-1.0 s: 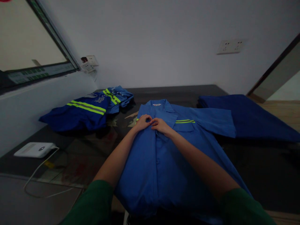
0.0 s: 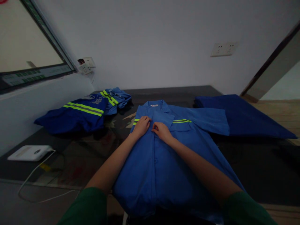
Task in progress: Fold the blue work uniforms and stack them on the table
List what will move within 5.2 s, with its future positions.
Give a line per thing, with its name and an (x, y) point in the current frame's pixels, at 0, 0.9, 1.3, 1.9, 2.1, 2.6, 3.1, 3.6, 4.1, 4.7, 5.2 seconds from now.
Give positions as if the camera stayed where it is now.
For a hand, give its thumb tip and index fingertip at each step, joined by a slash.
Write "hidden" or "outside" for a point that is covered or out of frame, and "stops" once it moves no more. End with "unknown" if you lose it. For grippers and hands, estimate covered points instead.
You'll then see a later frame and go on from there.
light blue short-sleeved work shirt: (165, 156) (165, 153) (166, 154) (165, 152) (164, 148) (162, 144) (162, 148) (168, 151) (175, 158) (156, 149) (154, 147)
left hand: (149, 123)/(152, 121) (150, 113)/(147, 108) (151, 113)/(147, 108) unknown
right hand: (152, 130)/(153, 129) (154, 132)/(153, 130) (172, 117)/(171, 113) (178, 107)/(179, 107) (178, 104)/(179, 104) (172, 105)/(172, 101) (185, 138)/(181, 135) outside outside/(232, 211) outside outside

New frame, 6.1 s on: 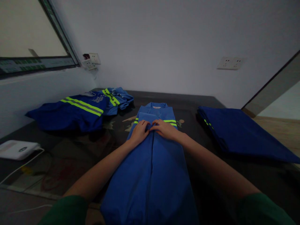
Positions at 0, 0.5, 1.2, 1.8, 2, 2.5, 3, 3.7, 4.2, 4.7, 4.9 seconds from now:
left hand: (148, 130)/(151, 126) (147, 135)/(152, 133) (158, 111)/(157, 114) (152, 122)/(156, 118) (150, 139)/(153, 129) (155, 136)/(157, 128) (155, 136)/(160, 133) (157, 138)/(159, 133) (156, 139)/(159, 133) (155, 139)/(160, 132) (154, 141)/(159, 131)
right hand: (156, 131)/(150, 132) (156, 128)/(154, 129) (156, 129)/(153, 129) (155, 131)/(153, 129) (155, 129)/(153, 128) (157, 122)/(156, 123) (167, 109)/(168, 109) (169, 107)/(169, 105) (166, 113)/(170, 110) (164, 118)/(167, 113) (163, 124)/(166, 118)

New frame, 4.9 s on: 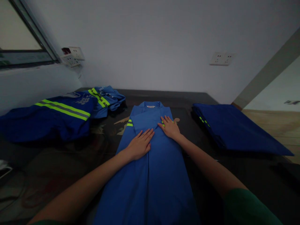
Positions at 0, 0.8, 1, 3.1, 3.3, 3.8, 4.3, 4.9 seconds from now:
light blue short-sleeved work shirt: (149, 159) (151, 167) (151, 167) (180, 160) (164, 146) (156, 153) stops
left hand: (150, 144)/(155, 133) (108, 222)/(116, 220) outside (125, 139)/(128, 119) (133, 117)/(135, 109) (133, 122)/(135, 122) (133, 124)/(131, 120) (156, 134)/(157, 124)
right hand: (159, 124)/(162, 117) outside outside outside (196, 117)/(192, 107) (172, 121)/(171, 120) (175, 122)/(175, 116) (165, 133)/(164, 124)

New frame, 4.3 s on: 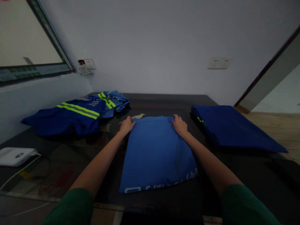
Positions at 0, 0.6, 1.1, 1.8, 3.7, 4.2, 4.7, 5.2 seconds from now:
left hand: (136, 122)/(134, 119) (156, 131)/(156, 123) (150, 141)/(152, 132) (164, 175)/(169, 162) (137, 117)/(135, 120) (132, 121)/(131, 120) (131, 132)/(129, 135) (135, 127)/(138, 126)
right hand: (173, 121)/(174, 116) (164, 131)/(163, 124) (170, 138)/(168, 131) (175, 168)/(171, 152) (171, 117)/(171, 119) (173, 119)/(173, 116) (193, 144)/(191, 138) (193, 158)/(189, 146)

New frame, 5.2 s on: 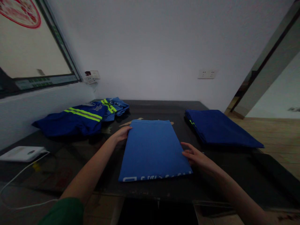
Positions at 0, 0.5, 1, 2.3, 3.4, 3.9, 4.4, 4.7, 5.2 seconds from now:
light blue short-sleeved work shirt: (154, 149) (158, 147) (213, 117) (218, 125) (221, 125) stops
dark blue jacket with reflective stripes: (75, 121) (75, 121) (75, 121) (75, 121) (76, 118) (93, 112) (168, 160) (161, 161) (159, 162)
left hand: (134, 128)/(137, 128) (140, 128)/(139, 120) (186, 100)/(184, 92) (190, 121)/(190, 113) (75, 120)/(76, 117) (88, 75)/(95, 76) (179, 138)/(180, 123) (147, 196)/(157, 176) (135, 191)/(140, 192)
right hand: (182, 152)/(180, 144) (188, 153)/(180, 137) (248, 118)/(238, 106) (241, 128)/(239, 125) (168, 163)/(162, 156) (168, 159)/(163, 153) (210, 151)/(202, 142) (240, 169)/(232, 160) (231, 192)/(227, 179)

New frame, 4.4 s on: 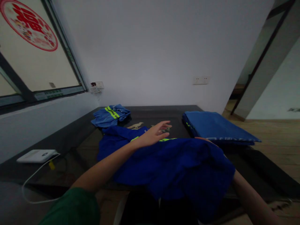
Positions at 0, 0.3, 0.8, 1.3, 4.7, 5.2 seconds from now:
dark blue jacket with reflective stripes: (166, 159) (162, 161) (156, 164) (165, 169) (152, 109) (152, 146)
left hand: (171, 134)/(172, 122) (145, 182)/(153, 166) (135, 180)/(140, 181) (136, 135)/(135, 138) (84, 19)/(78, 25) (132, 115)/(133, 111)
right hand: (199, 146)/(194, 139) (225, 160)/(221, 153) (217, 180)/(215, 170) (206, 143)/(207, 142) (198, 60)/(200, 69) (173, 113)/(170, 110)

